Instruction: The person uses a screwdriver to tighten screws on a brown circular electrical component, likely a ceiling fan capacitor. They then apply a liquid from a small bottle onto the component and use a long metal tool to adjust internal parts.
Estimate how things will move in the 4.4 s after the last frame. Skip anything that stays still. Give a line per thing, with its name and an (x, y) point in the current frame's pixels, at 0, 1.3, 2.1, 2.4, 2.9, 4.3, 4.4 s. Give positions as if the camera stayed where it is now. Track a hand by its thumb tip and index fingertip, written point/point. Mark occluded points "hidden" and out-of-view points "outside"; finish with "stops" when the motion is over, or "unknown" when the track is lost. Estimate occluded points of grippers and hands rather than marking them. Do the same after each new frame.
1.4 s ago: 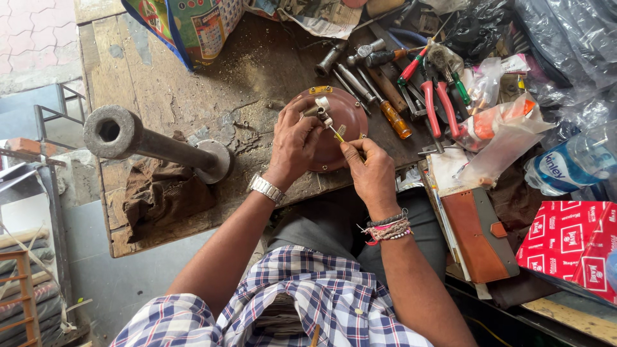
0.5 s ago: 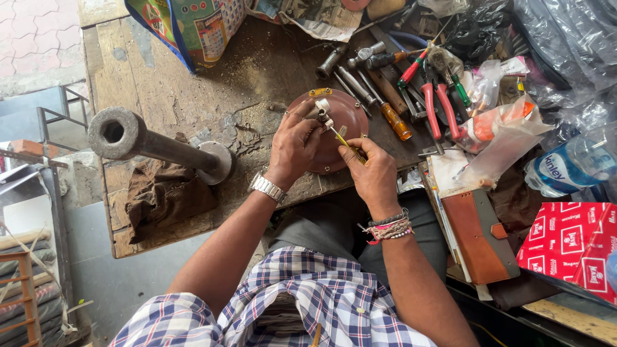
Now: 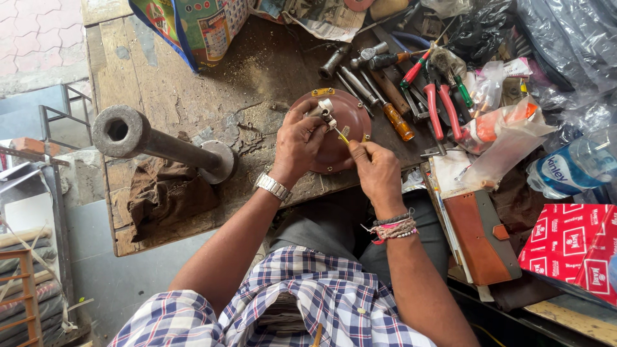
right hand: (349, 145)/(351, 151) (343, 142)/(353, 142) (345, 144)/(355, 144) (341, 144)/(357, 140) (344, 147)/(350, 140) (345, 144)/(343, 138) (349, 144)/(343, 141)

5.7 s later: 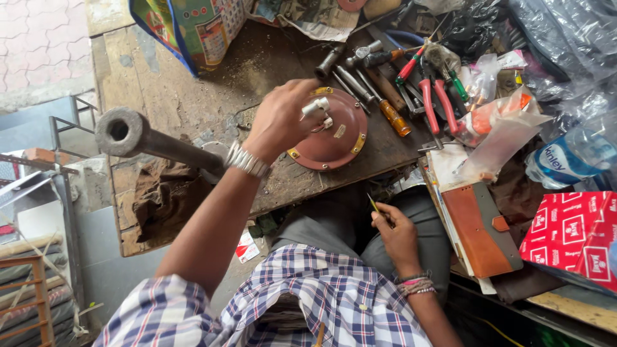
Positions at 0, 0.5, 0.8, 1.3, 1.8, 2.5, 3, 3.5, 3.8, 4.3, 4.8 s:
left hand: (324, 114)/(319, 84) (330, 122)/(348, 119) (350, 105)/(315, 105) (309, 95)/(299, 100) (327, 94)/(309, 103) (340, 96)/(319, 86) (331, 96)/(314, 100) (309, 130)/(304, 110) (314, 125)/(303, 105) (314, 124)/(306, 108) (311, 125)/(322, 95)

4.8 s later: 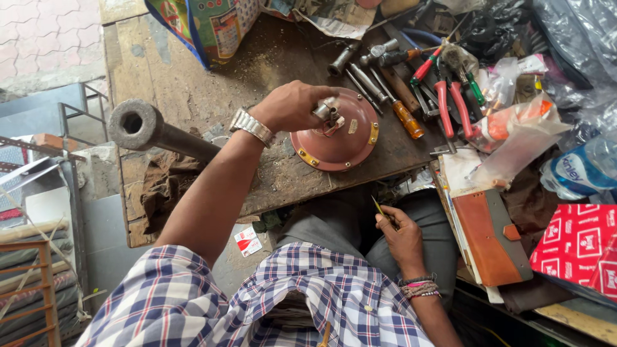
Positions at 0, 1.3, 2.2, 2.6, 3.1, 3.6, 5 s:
small yellow screwdriver: (384, 213) (384, 213) (402, 187) (386, 136) (392, 150) stops
small oil bottle with red cap: (398, 5) (398, 5) (398, 5) (398, 5) outside hidden (378, 129)
right hand: (378, 216)/(381, 206) (378, 215)/(381, 207) (393, 193)/(400, 182) (397, 136)/(397, 122) (405, 15)/(400, 9) outside (366, 137)/(396, 122)

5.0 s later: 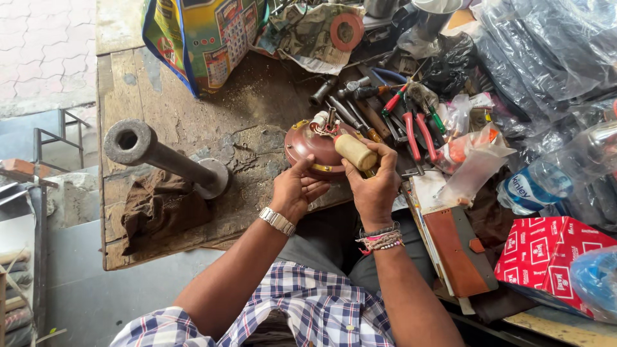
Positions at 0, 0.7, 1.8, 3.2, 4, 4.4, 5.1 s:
small oil bottle with red cap: (354, 150) (352, 149) (354, 148) (355, 147) (371, 151) (421, 153) (366, 156)
left hand: (310, 156)/(315, 166) (308, 153)/(315, 165) (307, 151)/(314, 162) (306, 152)/(314, 163) (305, 152)/(313, 163) (305, 153)/(311, 164) (311, 186)/(302, 172)
right hand: (343, 159)/(369, 145) (341, 159)/(366, 144) (343, 157)/(369, 144) (343, 155)/(368, 141) (364, 156)/(395, 144) (427, 157)/(435, 164) (357, 169)/(379, 156)

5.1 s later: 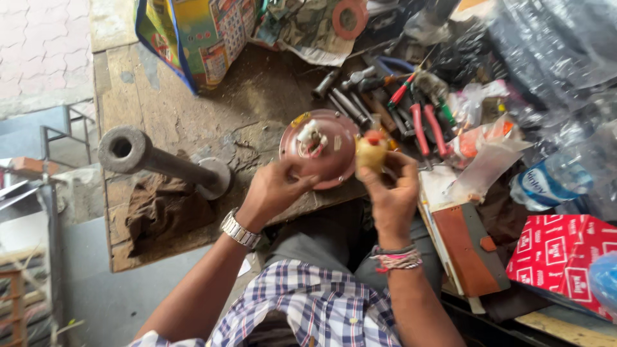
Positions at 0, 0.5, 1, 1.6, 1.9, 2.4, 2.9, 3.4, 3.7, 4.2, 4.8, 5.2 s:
brown round fan motor: (320, 149) (321, 149) (321, 149) (322, 155) (334, 191) (317, 154) (319, 159) (320, 166) (319, 166) (340, 218) (326, 153) (325, 151)
small oil bottle with red cap: (371, 154) (286, 83) (298, 85) stops
left hand: (315, 185)/(305, 170) (308, 91)/(287, 85) (314, 99)/(285, 68) (337, 153)/(335, 146) (341, 182)/(339, 161) (326, 150)/(312, 139) (329, 154)/(315, 140) (331, 161)/(317, 146) (330, 161)/(319, 146) (347, 207)/(344, 188) (336, 146)/(328, 132) (334, 144)/(327, 127)
right hand: (362, 167)/(385, 152) (354, 207)/(376, 182) (377, 226)/(389, 212) (357, 154)/(349, 161) (345, 137)/(337, 143) (384, 243)/(385, 245) (375, 240)/(375, 240) (370, 167)/(352, 171) (359, 165)/(347, 175) (318, 180)/(320, 182) (397, 257)/(396, 259) (391, 248)/(393, 250)

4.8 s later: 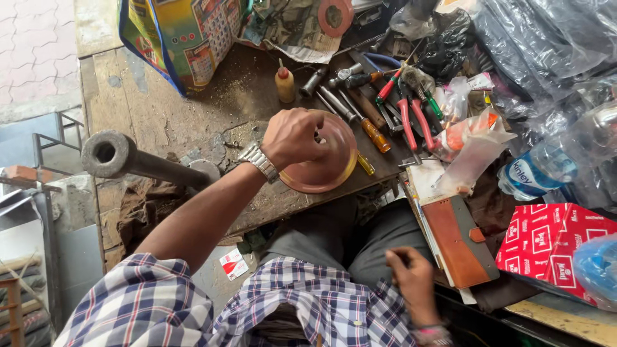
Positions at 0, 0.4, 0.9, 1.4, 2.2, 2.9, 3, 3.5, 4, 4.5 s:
long screwdriver with red and green handle: (393, 80) (393, 80) (393, 80) (393, 80) (393, 80) (393, 80) (393, 80) (398, 69) (342, 94) (323, 143)
left hand: (324, 143)/(316, 130) (322, 142)/(315, 125) (320, 141)/(311, 125) (323, 140)/(315, 125) (318, 146)/(337, 128) (352, 107)/(340, 103) (369, 109)/(365, 107) (389, 95)/(389, 89) (316, 109)/(331, 93) (317, 173)/(334, 169)
right hand: (390, 252)/(390, 254) (384, 243)/(386, 245) (387, 240)/(387, 243) (387, 240)/(387, 243) (388, 242)/(389, 245) (387, 241)/(387, 244) (387, 240)/(387, 243) stops

